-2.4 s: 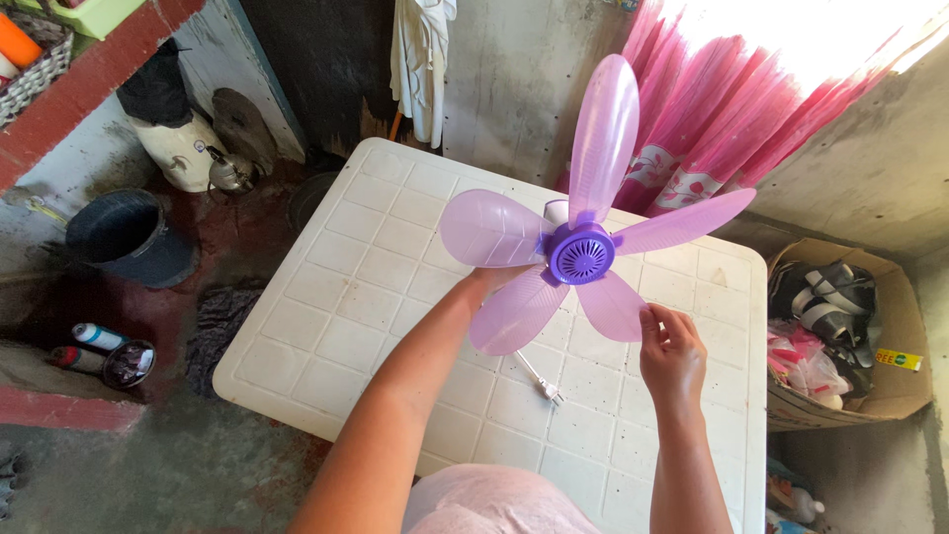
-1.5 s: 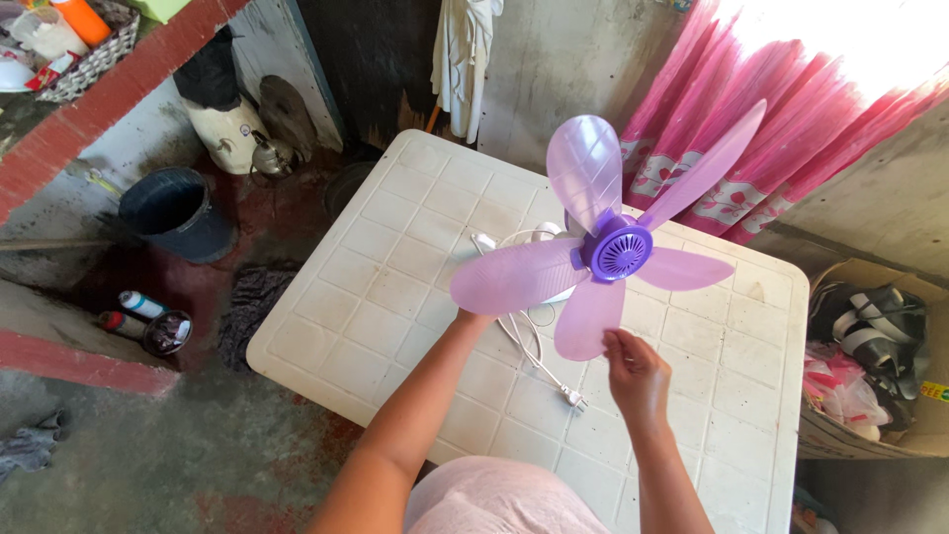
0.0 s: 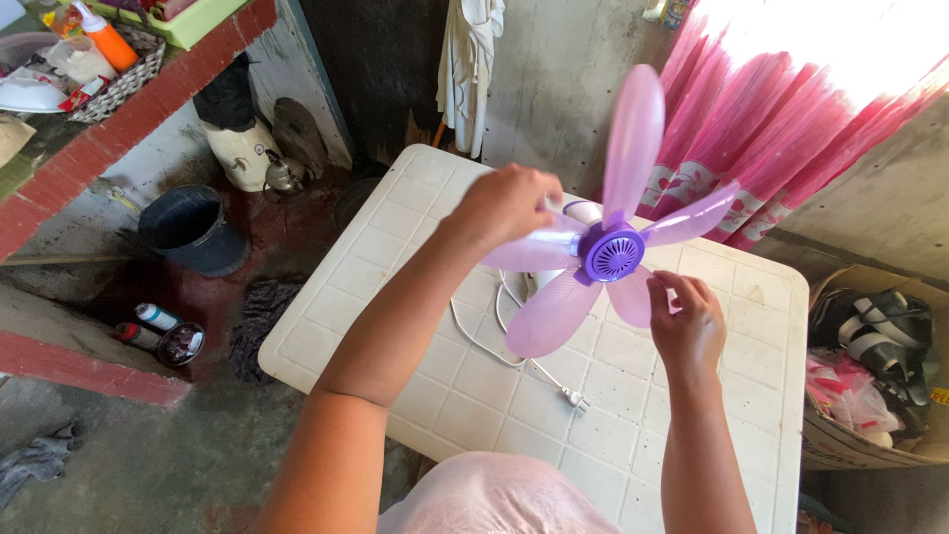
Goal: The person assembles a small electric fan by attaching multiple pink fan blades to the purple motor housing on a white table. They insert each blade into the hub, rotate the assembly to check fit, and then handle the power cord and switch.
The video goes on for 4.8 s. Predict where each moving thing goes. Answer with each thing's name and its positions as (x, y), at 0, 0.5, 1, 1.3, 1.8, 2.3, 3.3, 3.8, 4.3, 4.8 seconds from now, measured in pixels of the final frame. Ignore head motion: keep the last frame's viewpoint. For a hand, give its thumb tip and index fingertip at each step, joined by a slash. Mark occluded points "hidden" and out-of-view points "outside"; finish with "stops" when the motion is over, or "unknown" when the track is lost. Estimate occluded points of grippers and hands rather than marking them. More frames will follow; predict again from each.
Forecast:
pink fan blade: (630, 297) (565, 317) (532, 288) (528, 246) (548, 209) (552, 232) (631, 168) stops
pink fan blade: (552, 314) (514, 257) (573, 176) (637, 146) (679, 154) (663, 148) (711, 208) (708, 212) (722, 204) (723, 203)
pink fan blade: (534, 248) (606, 145) (698, 164) (718, 201) (714, 242) (717, 224) (651, 278) (640, 284) (632, 295) (627, 298)
left hand: (551, 213)/(559, 196) (441, 230)/(442, 219) (507, 306)/(519, 293) (501, 250)/(513, 234) (438, 193)/(495, 188) (522, 300)/(533, 274) (425, 219)/(447, 201) (597, 288)/(603, 240) (613, 271)/(604, 246) (615, 275)/(610, 232)
right hand: (651, 279)/(656, 275) (604, 303)/(601, 300) (610, 294)/(607, 288) (610, 285)/(638, 246) (597, 283)/(634, 230) (598, 263)/(666, 242) (613, 264)/(657, 256) (610, 266)/(652, 260) (631, 237)/(675, 213) (586, 212)/(669, 165)

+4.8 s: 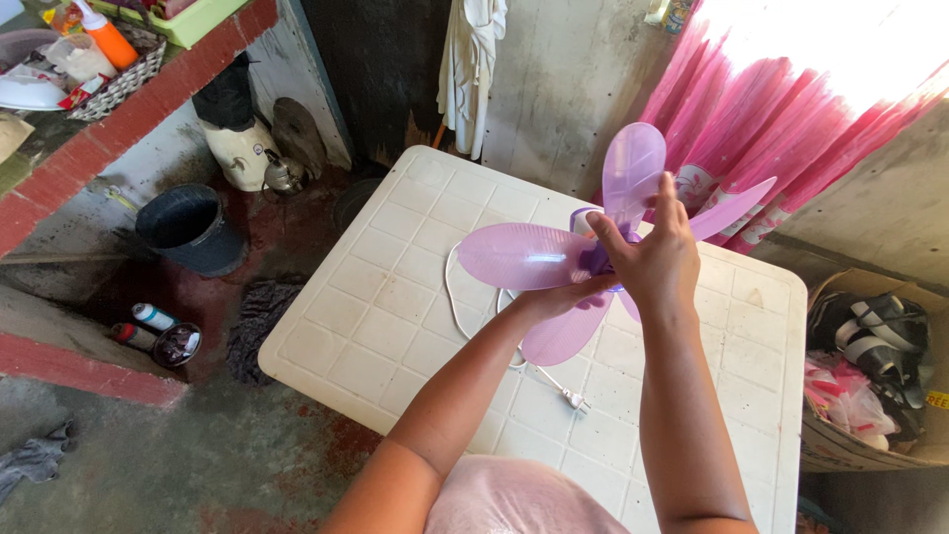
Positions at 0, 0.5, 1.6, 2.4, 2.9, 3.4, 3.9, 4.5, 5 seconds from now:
pink fan blade: (632, 175) (629, 173) (622, 172) (621, 175) (638, 170) (816, 247) (677, 340) (661, 350) (661, 350)
pink fan blade: (727, 211) (727, 211) (727, 210) (725, 212) (727, 213) (700, 215) (699, 217) (701, 223) (713, 206)
pink fan blade: (630, 304) (628, 303) (629, 305) (627, 305) (627, 305) (647, 298) (652, 300) (653, 307) (648, 295)
left hand: (619, 281)/(612, 238) (616, 281)/(601, 226) (616, 283)/(601, 231) (620, 283)/(608, 242) (619, 286)/(607, 233) (602, 285)/(581, 233) (598, 287)/(584, 233) (599, 295)/(587, 239) (607, 294)/(599, 241)
right hand: (590, 218)/(673, 172) (595, 221)/(660, 179) (600, 218)/(660, 177) (598, 223)/(660, 178) (601, 219)/(665, 180) (737, 280)/(801, 275) (641, 354)/(694, 359) (685, 308)/(731, 313) (663, 222)/(748, 215)

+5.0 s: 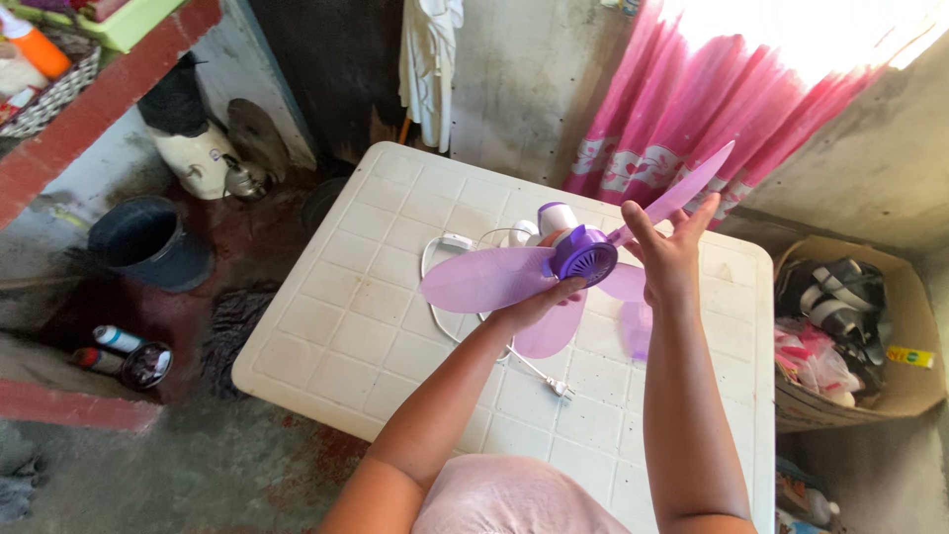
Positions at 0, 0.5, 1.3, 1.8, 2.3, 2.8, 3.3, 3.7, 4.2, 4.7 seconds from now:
pink fan blade: (682, 190) (658, 178) (614, 163) (583, 160) (586, 161) (580, 160) (600, 152) (713, 134) (753, 280) (699, 330)
pink fan blade: (624, 282) (666, 268) (701, 243) (699, 233) (696, 230) (695, 227) (699, 226) (646, 245) (669, 231) (666, 226)
left hand: (584, 284)/(574, 231) (470, 266)/(476, 249) (607, 278)/(588, 227) (607, 269)/(586, 231) (605, 270)/(585, 232) (605, 266)/(586, 232) (606, 267)/(586, 218) (604, 268)/(583, 220) (589, 266)/(570, 220) (588, 262)/(570, 217)
right hand: (635, 208)/(716, 196) (614, 211)/(701, 169) (586, 211)/(680, 148) (578, 215)/(668, 143) (578, 217)/(659, 139) (575, 216)/(655, 135) (583, 205)/(667, 134) (654, 188)/(770, 127) (698, 310)/(754, 296) (656, 366)/(717, 348)

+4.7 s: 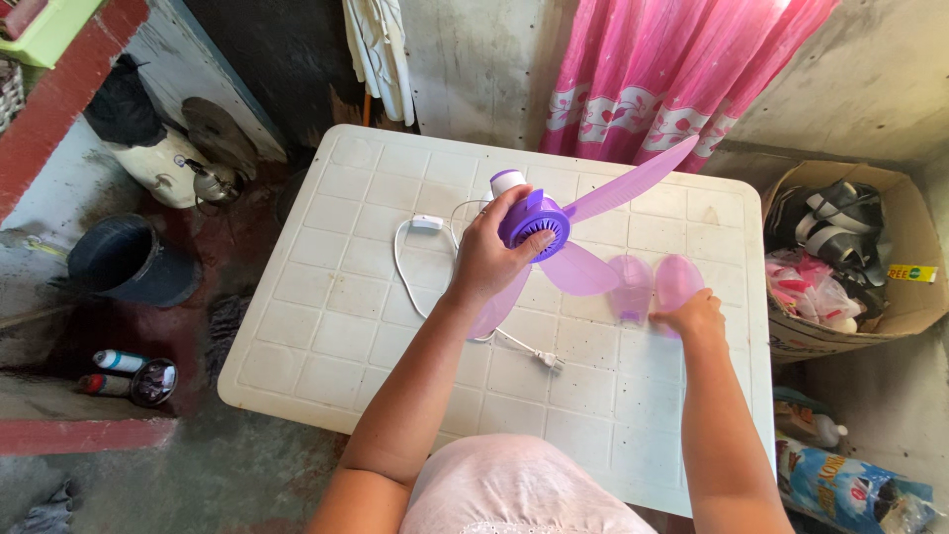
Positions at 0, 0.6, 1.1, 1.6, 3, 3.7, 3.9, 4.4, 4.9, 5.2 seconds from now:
pink fan blade: (632, 182) (631, 187) (635, 154) (587, 116) (586, 116) (583, 114) (583, 111) (578, 108) (578, 105) (563, 111)
left hand: (553, 233)/(530, 186) (553, 239)/(527, 193) (560, 247)/(527, 197) (570, 245)/(545, 188) (570, 240)/(555, 196) stops
right hand: (648, 321)/(709, 293) (659, 276)/(708, 261) (591, 168)/(688, 138) (539, 178)/(617, 106) (539, 181)/(617, 112) (539, 181)/(616, 112) (543, 178)/(611, 112) (539, 175)/(612, 107) (540, 175)/(613, 106) (530, 180)/(606, 96)

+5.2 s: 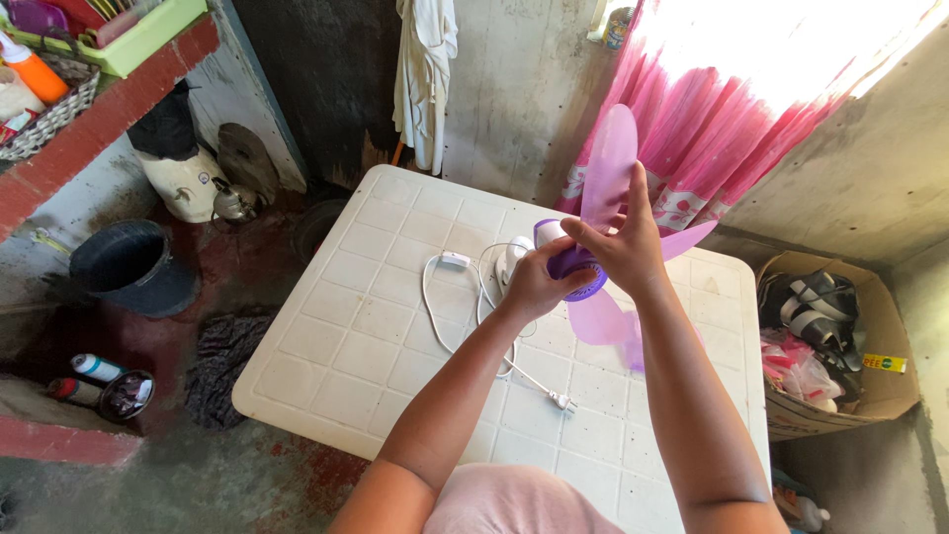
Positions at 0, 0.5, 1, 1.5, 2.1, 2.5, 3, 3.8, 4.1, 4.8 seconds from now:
pink fan blade: (632, 344) (632, 344) (632, 344) (632, 344) (632, 344) (632, 344) (632, 344) (632, 344) (628, 326) (611, 315)
pink fan blade: (608, 168) (612, 168) (604, 166) (631, 161) (778, 284) (735, 350) (719, 357) stops
right hand: (568, 223)/(641, 162) (571, 225)/(642, 165) (569, 224)/(635, 160) (584, 213)/(653, 163) (726, 299)/(804, 295) (697, 366)/(769, 358) (688, 374)/(753, 365) (678, 353)/(709, 329) (621, 346)/(632, 326) (593, 337)/(613, 319)

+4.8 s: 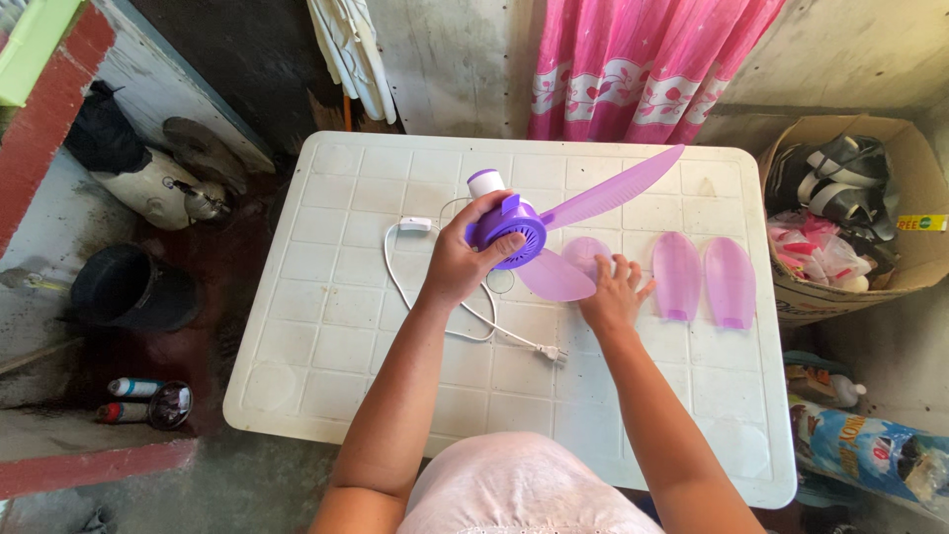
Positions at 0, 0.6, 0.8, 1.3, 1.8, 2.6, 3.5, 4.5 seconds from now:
purple and white electric fan: (507, 231) (503, 227) (501, 229) (499, 228) (501, 229) (504, 228) (517, 227) (533, 185)
pink fan blade: (676, 276) (649, 267) (634, 266) (634, 282) stops
pink fan blade: (728, 282) (728, 282) (728, 282) (718, 271) (692, 279) (688, 299) stops
left hand: (523, 239)/(512, 198) (516, 233)/(504, 193) (513, 234)/(502, 193) (513, 234)/(502, 192) (513, 234)/(500, 193) (518, 232)/(507, 193) (505, 224)/(483, 162) (514, 214)/(496, 194)
right hand: (582, 283)/(601, 258) (635, 296)/(642, 268) (620, 297)/(626, 270) (712, 298)/(723, 265) (683, 304)/(693, 282) (607, 265)/(613, 239) (572, 255)/(566, 241) (591, 248)/(583, 231)

